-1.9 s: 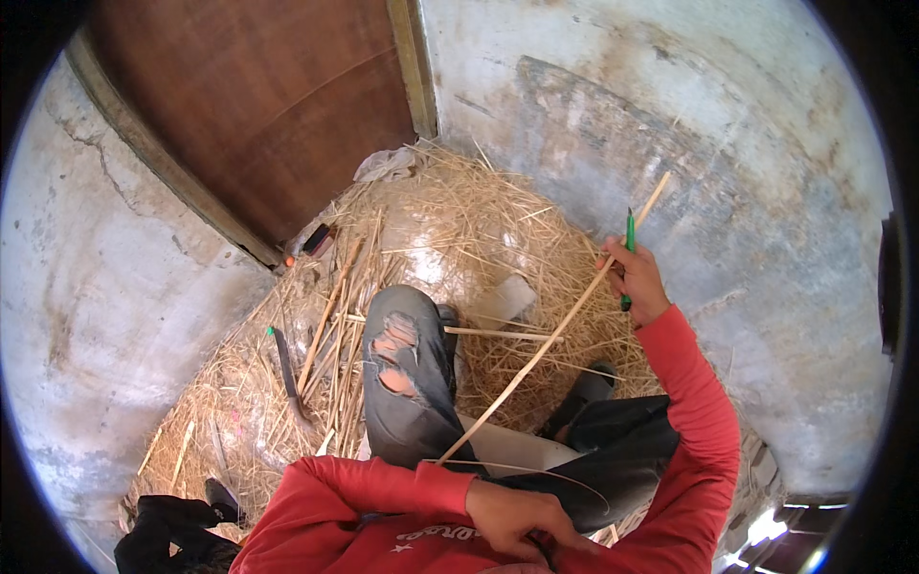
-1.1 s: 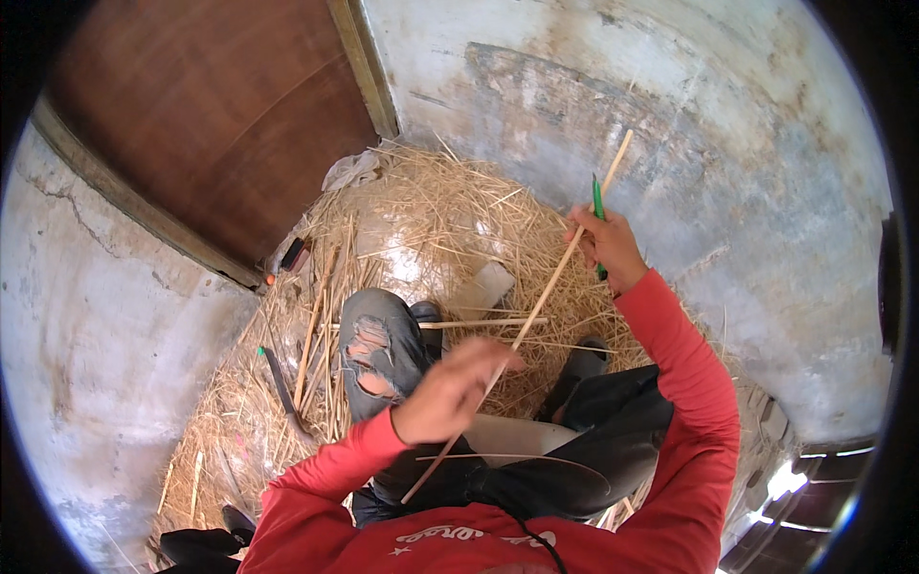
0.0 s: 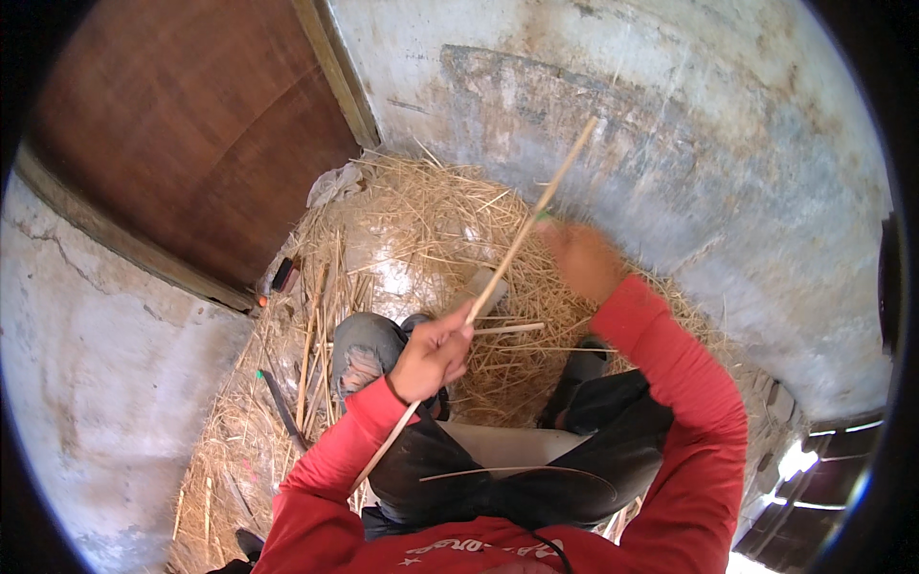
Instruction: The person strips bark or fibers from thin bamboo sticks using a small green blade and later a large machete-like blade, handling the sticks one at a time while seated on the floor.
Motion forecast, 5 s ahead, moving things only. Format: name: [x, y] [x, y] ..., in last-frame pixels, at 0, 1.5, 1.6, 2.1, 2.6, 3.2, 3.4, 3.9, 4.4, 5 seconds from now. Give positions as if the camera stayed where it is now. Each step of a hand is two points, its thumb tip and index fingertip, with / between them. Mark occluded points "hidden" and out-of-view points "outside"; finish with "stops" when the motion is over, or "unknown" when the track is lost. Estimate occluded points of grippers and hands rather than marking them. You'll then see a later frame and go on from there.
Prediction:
long thin bamboo stick: [481, 301] [481, 289] [478, 293] [478, 302] [480, 313] [477, 298] [474, 306] [479, 336] [475, 293] [466, 287]
green utility knife: [549, 221] [510, 303] [505, 302] [505, 304] [653, 193] [502, 304] [512, 283] [705, 211] [587, 231] [508, 331]
left hand: [468, 334]/[481, 303] [469, 317]/[483, 290] [469, 319]/[481, 295] [465, 332]/[482, 309] [457, 350]/[479, 332] [466, 321]/[480, 300] [470, 325]/[486, 304] [448, 373]/[472, 355] [471, 328]/[484, 307] [476, 322]/[478, 329]
right hand: [544, 230]/[556, 247] [499, 308]/[526, 317] [494, 309]/[523, 318] [492, 312]/[527, 322] [647, 194]/[653, 223] [487, 313]/[518, 317] [505, 277]/[536, 289] [692, 202]/[697, 226] [573, 237]/[592, 243] [506, 348]/[534, 333]

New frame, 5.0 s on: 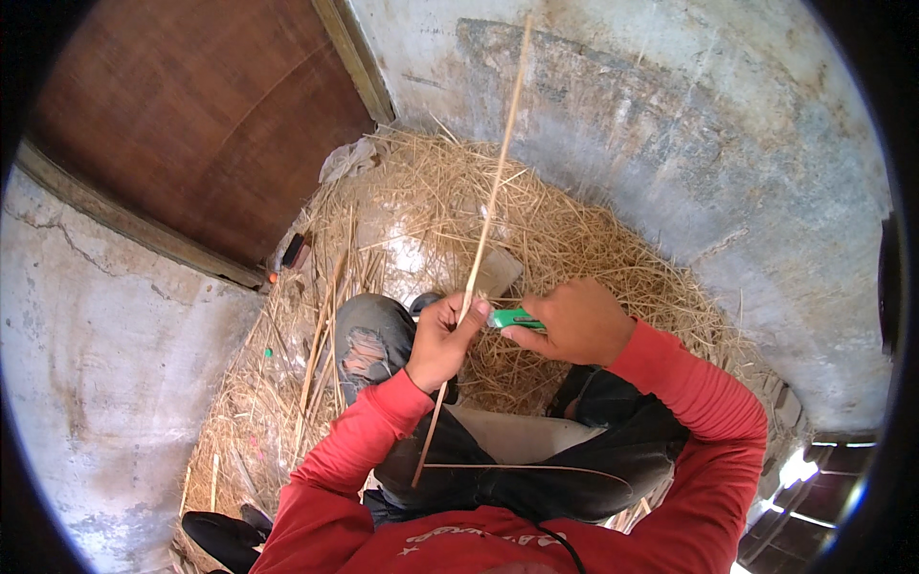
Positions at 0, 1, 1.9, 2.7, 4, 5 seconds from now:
long thin bamboo stick: [475, 270] [458, 268] [467, 268] [487, 288] [515, 322] [488, 283]
green utility knife: [518, 319] [535, 313] [534, 322] [537, 274] [661, 193] [517, 284]
left hand: [485, 308]/[487, 314] [475, 307]/[476, 315] [484, 310]/[480, 314] [497, 332]/[498, 337] [483, 358]/[499, 368] [475, 323]/[492, 319]
right hand: [515, 337]/[546, 322] [529, 331]/[557, 320] [529, 341]/[548, 325] [534, 291]/[564, 290] [655, 182]/[660, 207] [507, 291]/[532, 297]

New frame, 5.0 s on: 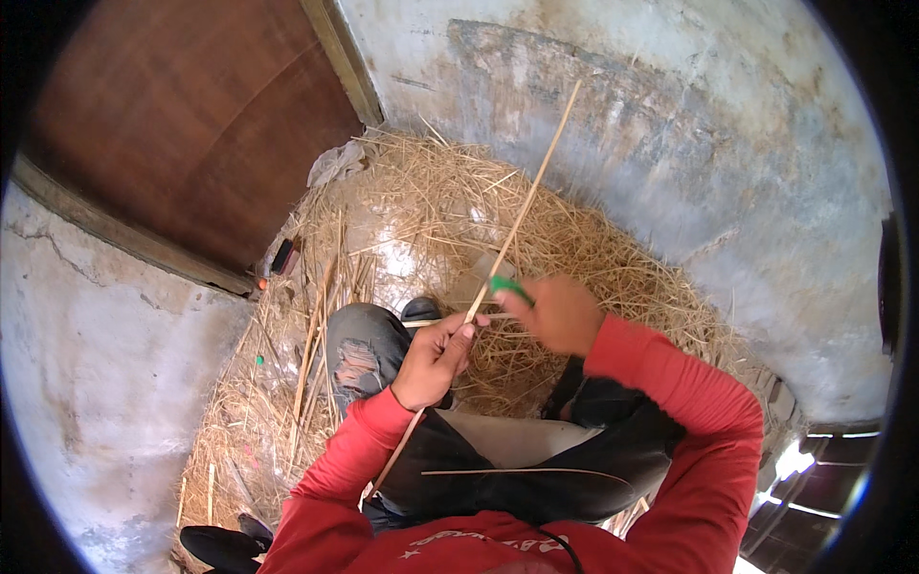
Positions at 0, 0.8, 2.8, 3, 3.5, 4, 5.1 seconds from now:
long thin bamboo stick: [484, 290] [491, 282] [505, 315] [492, 292] [492, 280] [488, 281] [402, 246]
green utility knife: [513, 290] [510, 300] [677, 191] [666, 180] [546, 238] [507, 285] [493, 423]
left hand: [472, 331]/[489, 326] [479, 323]/[493, 305] [477, 361]/[493, 338] [470, 338]/[488, 322] [476, 317]/[497, 303] [472, 316]/[495, 303] [403, 272]/[413, 250]
right hand: [504, 297]/[528, 302] [506, 302]/[529, 305] [667, 181]/[672, 207] [659, 183]/[662, 198] [537, 240]/[549, 256] [505, 284]/[515, 289] [495, 426]/[494, 413]

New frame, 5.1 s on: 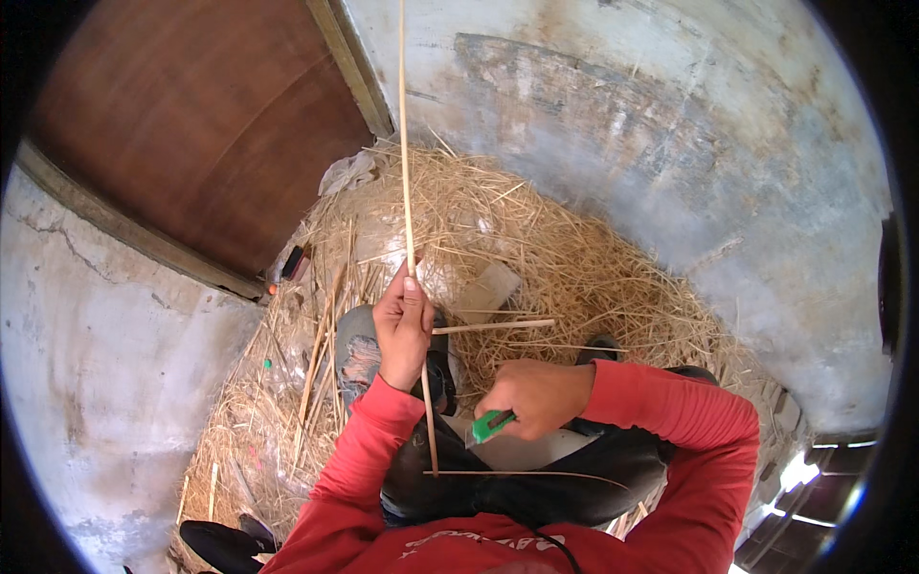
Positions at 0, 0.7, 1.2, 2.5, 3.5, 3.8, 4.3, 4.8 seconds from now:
long thin bamboo stick: [409, 251] [480, 308] [532, 310] [461, 307] [465, 300] [458, 288] [464, 299] [478, 287]
green utility knife: [492, 423] [568, 281] [605, 247] [495, 281] [503, 263] [493, 260] [500, 261] [604, 176]
left hand: [409, 276]/[420, 256] [471, 323]/[488, 295] [492, 381]/[509, 359] [464, 308]/[480, 299] [467, 305]/[480, 294] [445, 294]/[472, 289] [468, 312]/[483, 303] [468, 310]/[487, 295]
right hand: [494, 426]/[494, 413] [546, 236]/[538, 258] [581, 201]/[569, 224] [486, 292]/[520, 291] [496, 275]/[525, 262] [481, 267]/[503, 286] [501, 266]/[521, 260] [598, 186]/[605, 200]

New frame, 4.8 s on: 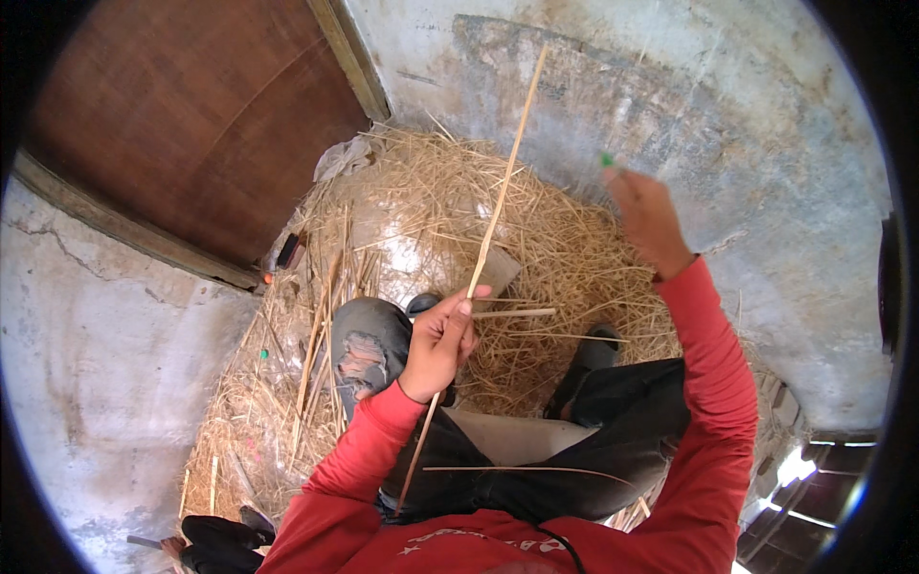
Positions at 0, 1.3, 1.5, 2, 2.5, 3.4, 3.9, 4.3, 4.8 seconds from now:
long thin bamboo stick: [475, 280] [450, 326] [451, 304] [471, 307] [467, 304] [465, 356] [291, 257] [537, 434] [543, 420]
green utility knife: [610, 165] [512, 299] [542, 274] [512, 248] [504, 274] [756, 341] [666, 418] [600, 438] [546, 444]
left hand: [465, 304]/[485, 288] [467, 314]/[476, 321] [460, 305]/[467, 300] [469, 325]/[478, 295] [467, 322]/[474, 291] [443, 383]/[477, 364] [291, 265]/[302, 260] [487, 471]/[498, 461] [501, 454]/[500, 446]
right hand: [604, 175]/[610, 190] [511, 314]/[534, 300] [535, 289]/[556, 284] [516, 249]/[543, 272] [497, 286]/[517, 286] [779, 317]/[751, 336] [688, 399]/[662, 414] [590, 446]/[587, 460] [537, 457]/[554, 461]

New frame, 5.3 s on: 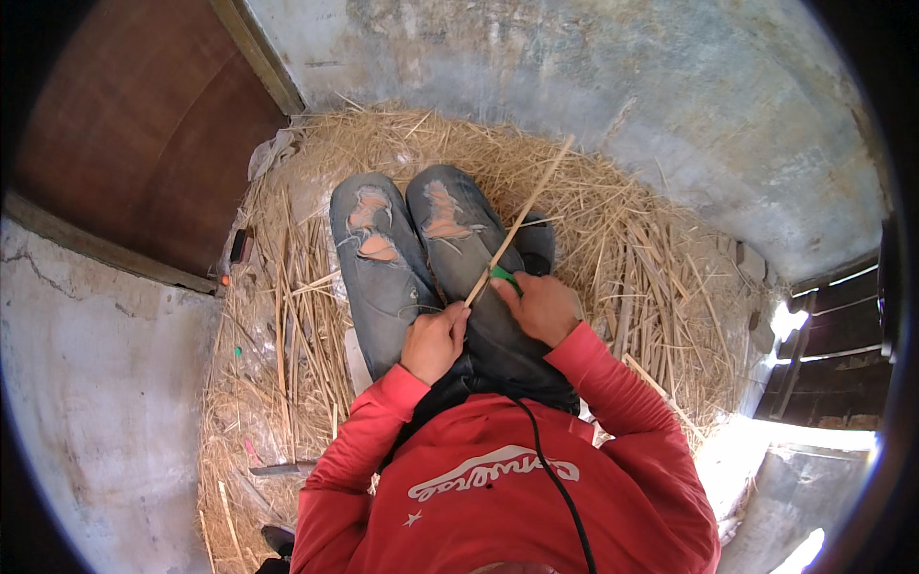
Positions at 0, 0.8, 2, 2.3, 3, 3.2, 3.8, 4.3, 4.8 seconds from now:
long thin bamboo stick: [492, 265] [442, 235] [436, 221] [453, 221] [426, 193] [434, 191] [422, 187] [410, 190] [447, 174]
green utility knife: [504, 277] [517, 213] [513, 170] [502, 168] [483, 187] [494, 179] [441, 224] [417, 248] [445, 245]
left hand: [465, 314]/[463, 311] [420, 309]/[430, 307] [409, 287]/[417, 290] [423, 282]/[430, 283] [400, 271]/[409, 265] [407, 268]/[408, 254] [407, 254]/[404, 237] [396, 266]/[392, 249] [423, 261]/[423, 243]
right hand: [498, 282]/[525, 292] [508, 224]/[515, 222] [515, 175]/[510, 176] [501, 177]/[508, 188] [480, 199]/[489, 227] [472, 189]/[472, 196] [435, 239]/[445, 226] [412, 262]/[430, 255] [436, 259]/[448, 252]

